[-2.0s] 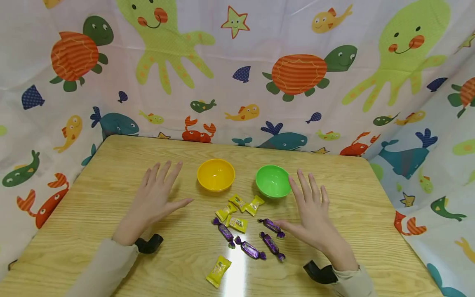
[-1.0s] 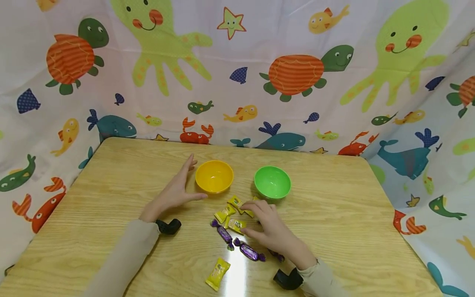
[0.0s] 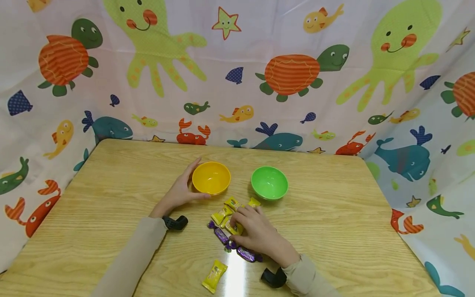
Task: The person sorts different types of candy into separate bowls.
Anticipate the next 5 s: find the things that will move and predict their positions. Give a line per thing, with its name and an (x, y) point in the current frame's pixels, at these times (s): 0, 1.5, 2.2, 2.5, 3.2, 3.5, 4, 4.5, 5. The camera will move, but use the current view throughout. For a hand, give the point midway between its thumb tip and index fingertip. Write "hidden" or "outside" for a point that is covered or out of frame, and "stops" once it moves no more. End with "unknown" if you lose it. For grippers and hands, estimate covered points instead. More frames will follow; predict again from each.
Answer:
yellow wrapped candy: (232, 228) (233, 195) (208, 185) stops
right hand: (233, 232) (232, 196) (213, 184) (212, 185) (229, 175) (238, 187) (238, 206) stops

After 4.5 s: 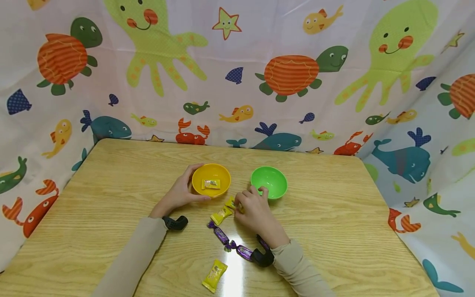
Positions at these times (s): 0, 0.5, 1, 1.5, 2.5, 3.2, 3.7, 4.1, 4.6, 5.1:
yellow wrapped candy: (232, 204) (234, 203) (230, 185) (209, 186) stops
right hand: (239, 207) (240, 206) (234, 190) (215, 187) (215, 184) (228, 203) (225, 215) (226, 217) stops

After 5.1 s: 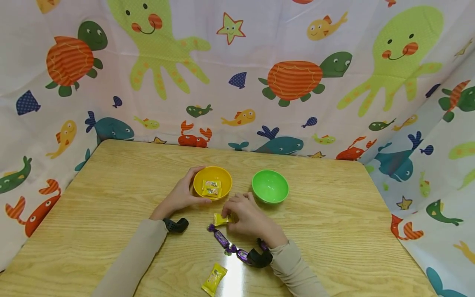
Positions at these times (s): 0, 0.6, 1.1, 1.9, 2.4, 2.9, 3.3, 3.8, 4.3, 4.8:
yellow wrapped candy: (222, 219) (218, 193) (214, 178) (212, 181) stops
yellow wrapped candy: (252, 214) (252, 214) (252, 214) (252, 214) (252, 214) (252, 214) (250, 213) (248, 212) (239, 216) (236, 218)
right hand: (229, 221) (224, 196) (219, 181) (218, 182) (234, 179) (254, 196) (253, 209) (251, 215) (245, 220) (244, 222)

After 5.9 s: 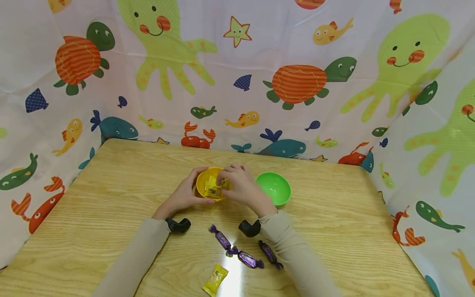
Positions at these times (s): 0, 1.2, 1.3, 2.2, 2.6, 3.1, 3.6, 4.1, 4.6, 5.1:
yellow wrapped candy: (215, 280) (215, 280) (215, 280) (215, 280) (215, 282) (216, 283) (215, 284) (216, 266) (216, 226) (216, 187)
right hand: (223, 188) (216, 194) (217, 197) (220, 273) (222, 275) (220, 278) (220, 280) (222, 262) (221, 224) (220, 190)

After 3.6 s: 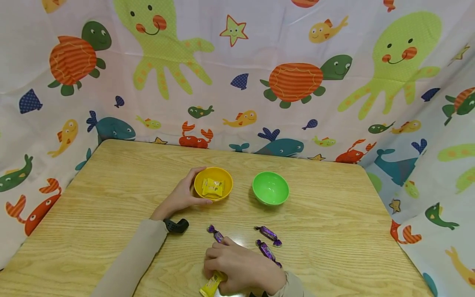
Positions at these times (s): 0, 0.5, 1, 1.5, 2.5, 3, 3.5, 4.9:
yellow wrapped candy: (212, 285) (214, 266) (213, 224) (214, 186) stops
left hand: (212, 183) (211, 183) (211, 183) (211, 183) (211, 182) (210, 182) (211, 175) (274, 185)
right hand: (217, 280) (220, 262) (219, 222) (218, 189) (216, 183) (220, 188) (225, 222) (226, 245)

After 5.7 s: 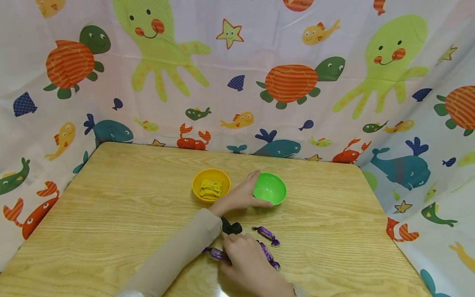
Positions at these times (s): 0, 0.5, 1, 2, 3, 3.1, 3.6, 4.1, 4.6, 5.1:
purple twist-wrapped candy: (218, 255) (240, 237) (267, 188) (264, 193) stops
purple twist-wrapped candy: (266, 234) (266, 234) (266, 234) (266, 234) (266, 234) (266, 234) (266, 233) (266, 233) (267, 232) (274, 221)
right hand: (229, 258) (250, 239) (275, 191) (270, 192) (272, 223) (272, 227) (269, 235) (272, 234) (273, 234) (277, 224)

